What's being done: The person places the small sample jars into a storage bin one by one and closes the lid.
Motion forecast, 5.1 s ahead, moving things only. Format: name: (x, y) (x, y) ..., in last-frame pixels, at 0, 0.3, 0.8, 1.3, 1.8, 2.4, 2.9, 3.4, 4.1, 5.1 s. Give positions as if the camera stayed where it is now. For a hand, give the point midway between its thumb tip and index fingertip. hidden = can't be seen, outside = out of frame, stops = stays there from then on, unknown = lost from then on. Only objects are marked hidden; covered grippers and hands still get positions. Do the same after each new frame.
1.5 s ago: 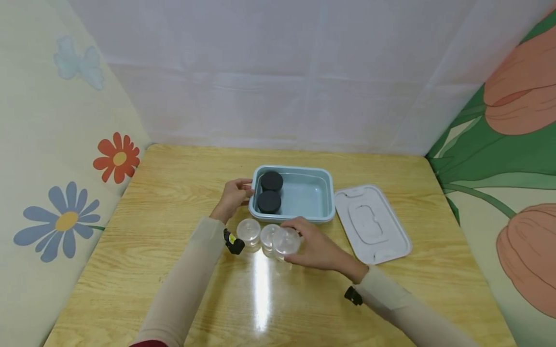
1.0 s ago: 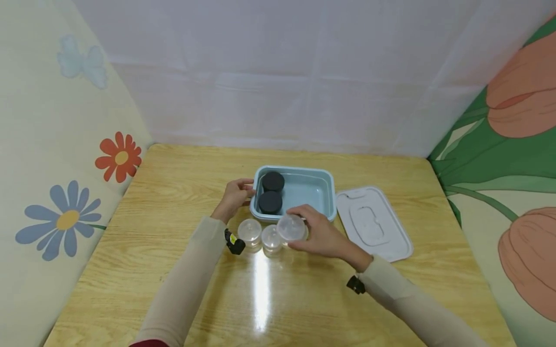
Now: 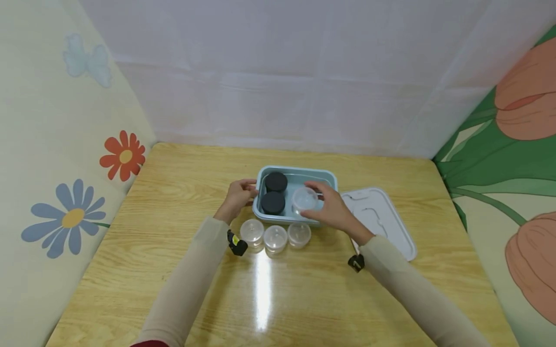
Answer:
small clear plastic jar: (304, 201) (305, 196) (303, 190) (301, 188) stops
right hand: (293, 197) (293, 193) (291, 188) (289, 187) (289, 187) (287, 187) (287, 186) (290, 186) (293, 189) (301, 202)

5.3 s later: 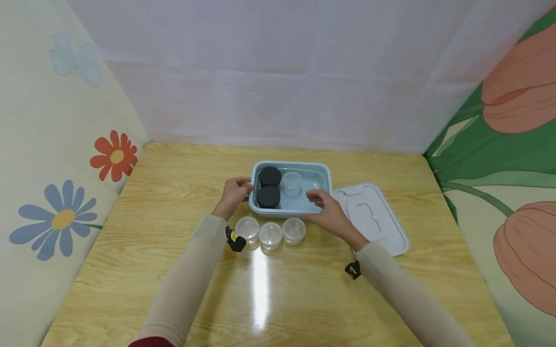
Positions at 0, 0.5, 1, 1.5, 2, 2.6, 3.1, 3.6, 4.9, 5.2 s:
small clear plastic jar: (294, 230) (294, 230) (294, 230) (294, 230) (295, 233) (296, 238) (296, 238) (297, 237) (304, 208) (304, 202)
right hand: (295, 204) (294, 221) (292, 229) (289, 231) (285, 232) (283, 237) (284, 237) (284, 236) (291, 207) (291, 201)

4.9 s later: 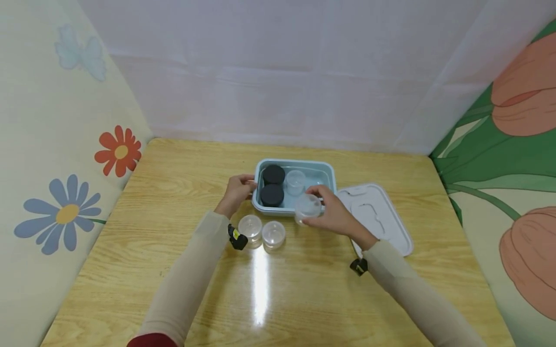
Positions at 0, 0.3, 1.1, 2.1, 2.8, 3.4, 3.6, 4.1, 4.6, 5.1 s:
small clear plastic jar: (308, 208) (308, 202) (305, 191) (299, 193) (295, 194) stops
right hand: (295, 206) (295, 200) (292, 187) (287, 193) stops

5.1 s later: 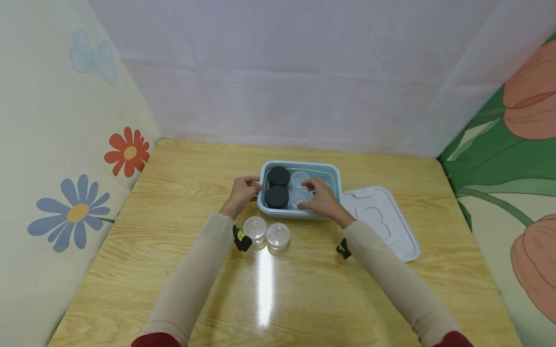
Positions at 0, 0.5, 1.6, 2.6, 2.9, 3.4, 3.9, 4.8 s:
right hand: (290, 195) (291, 196) (284, 217) (276, 231) (274, 233) (272, 233) (268, 234) (267, 236)

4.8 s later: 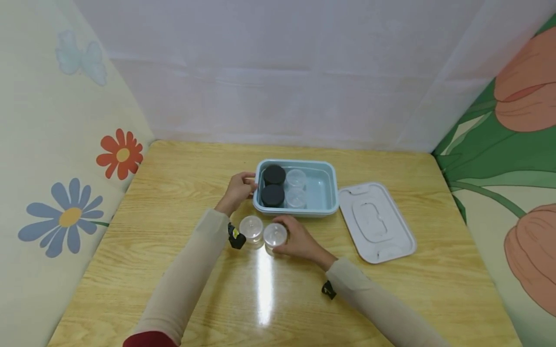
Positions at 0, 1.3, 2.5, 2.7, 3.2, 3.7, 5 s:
small clear plastic jar: (275, 236) (285, 238) (313, 205) (315, 199) (319, 189) (320, 183) (317, 182)
right hand: (264, 235) (274, 236) (301, 202) (304, 197) (309, 187) (309, 180) (309, 178)

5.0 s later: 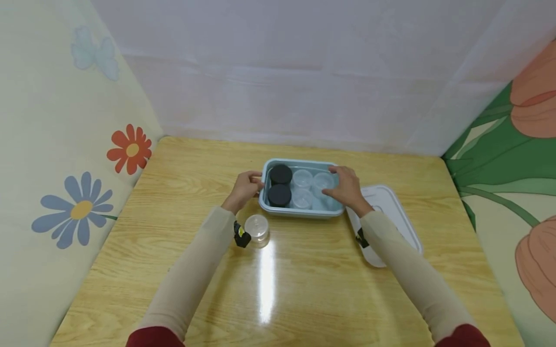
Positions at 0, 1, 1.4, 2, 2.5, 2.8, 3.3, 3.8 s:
right hand: (315, 178) (316, 181) (315, 183) (310, 191) (303, 199) (298, 206) (287, 217) (272, 226)

